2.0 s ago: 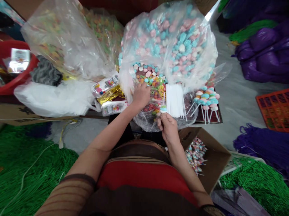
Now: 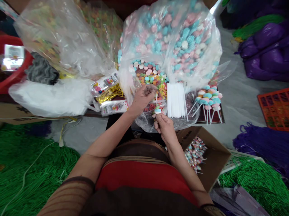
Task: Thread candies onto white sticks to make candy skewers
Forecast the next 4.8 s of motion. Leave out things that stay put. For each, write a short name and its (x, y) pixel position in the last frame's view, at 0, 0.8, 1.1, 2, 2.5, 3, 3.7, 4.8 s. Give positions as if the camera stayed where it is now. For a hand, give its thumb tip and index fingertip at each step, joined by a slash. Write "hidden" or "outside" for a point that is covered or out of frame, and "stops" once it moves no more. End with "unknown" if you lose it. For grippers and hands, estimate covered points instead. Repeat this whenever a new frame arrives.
green gummy ring: (156, 91) (156, 95) (159, 107) stops
left hand: (154, 91)/(154, 89) (153, 95)/(158, 94) (156, 97)/(161, 94) (153, 94)/(154, 90) (153, 94)/(156, 91) (145, 82)/(150, 80) (145, 73)/(148, 71) (147, 71)/(151, 72)

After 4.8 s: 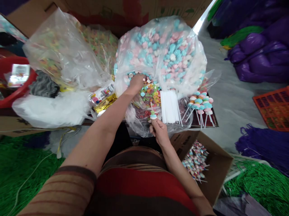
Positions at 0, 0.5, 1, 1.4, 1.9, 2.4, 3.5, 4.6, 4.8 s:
white stick with blue-white marshmallow: (153, 116) (169, 102) (164, 104) (160, 105) (159, 106) (156, 115) (152, 120) (152, 119) (154, 116)
green gummy ring: (153, 112) (170, 98) (165, 100) (160, 101) (159, 102) (155, 111) (151, 118) (153, 113) (154, 113)
pink marshmallow: hidden (150, 99) (150, 107) (152, 108) (151, 108) (146, 107) (147, 106) (152, 111) (153, 109)
pink marshmallow: hidden (155, 102) (156, 111) (155, 109) hidden hidden hidden hidden hidden
left hand: (143, 81)/(146, 82) (155, 100)/(153, 98) (154, 107)/(155, 105) (153, 109)/(157, 105) (155, 110)/(155, 107) (148, 105)/(151, 105) (149, 106)/(150, 103) (153, 111)/(156, 109) (149, 105)/(152, 101)
right hand: (152, 118)/(148, 123) (161, 107)/(160, 108) (155, 110)/(158, 112) (153, 111)/(156, 112) (154, 112)/(153, 114) (154, 120)/(150, 123) (151, 126)/(146, 128) (149, 121)/(150, 127) (151, 120)/(149, 122)

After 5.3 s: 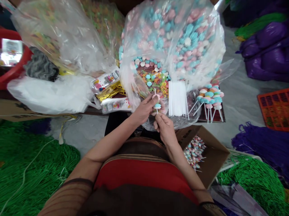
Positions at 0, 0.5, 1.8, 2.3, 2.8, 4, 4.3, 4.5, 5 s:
white stick with blue-white marshmallow: (158, 106) (159, 109) (157, 107) (156, 108) (155, 108) (153, 110) stops
green gummy ring: hidden hidden (157, 104) (155, 104) (153, 104) (152, 107) stops
pink marshmallow: (156, 97) (159, 99) (154, 97) (151, 96) (150, 95) (148, 94) stops
left hand: (161, 93)/(162, 96) (165, 102)/(166, 104) (159, 95)/(156, 95) (157, 95)/(155, 94) (154, 91)/(152, 91) (149, 89)/(148, 92) stops

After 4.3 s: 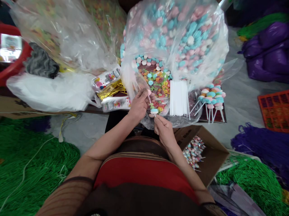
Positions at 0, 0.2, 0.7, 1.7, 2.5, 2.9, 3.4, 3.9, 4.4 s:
white stick with blue-white marshmallow: (154, 110) (153, 110) (153, 110) (153, 110) (154, 109) (155, 109) (158, 106) stops
pink marshmallow: (149, 92) (148, 91) (148, 93) (149, 94) (150, 94) (152, 95) (158, 97) (156, 95) (158, 97)
left hand: (149, 88)/(148, 91) (147, 87)/(148, 91) (149, 87)/(149, 92) (152, 90)/(151, 93) (153, 94)/(151, 92) (154, 94)/(155, 93) (158, 96)/(162, 96) (157, 97)/(160, 89) (158, 99)/(162, 94)
right hand: (154, 116)/(147, 116) (154, 117)/(147, 116) (153, 117)/(147, 116) (152, 115)/(147, 114) (153, 114)/(148, 115) (153, 114)/(150, 118) (155, 111)/(153, 113) (156, 107)/(154, 112) (156, 106)/(154, 114)

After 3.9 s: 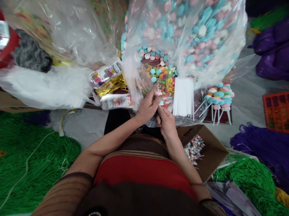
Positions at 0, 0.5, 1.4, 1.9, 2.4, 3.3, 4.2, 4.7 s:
left hand: (160, 95)/(163, 86) (161, 98)/(165, 92) stops
right hand: (158, 106)/(156, 111) (158, 106)/(156, 114) (158, 106)/(155, 114) stops

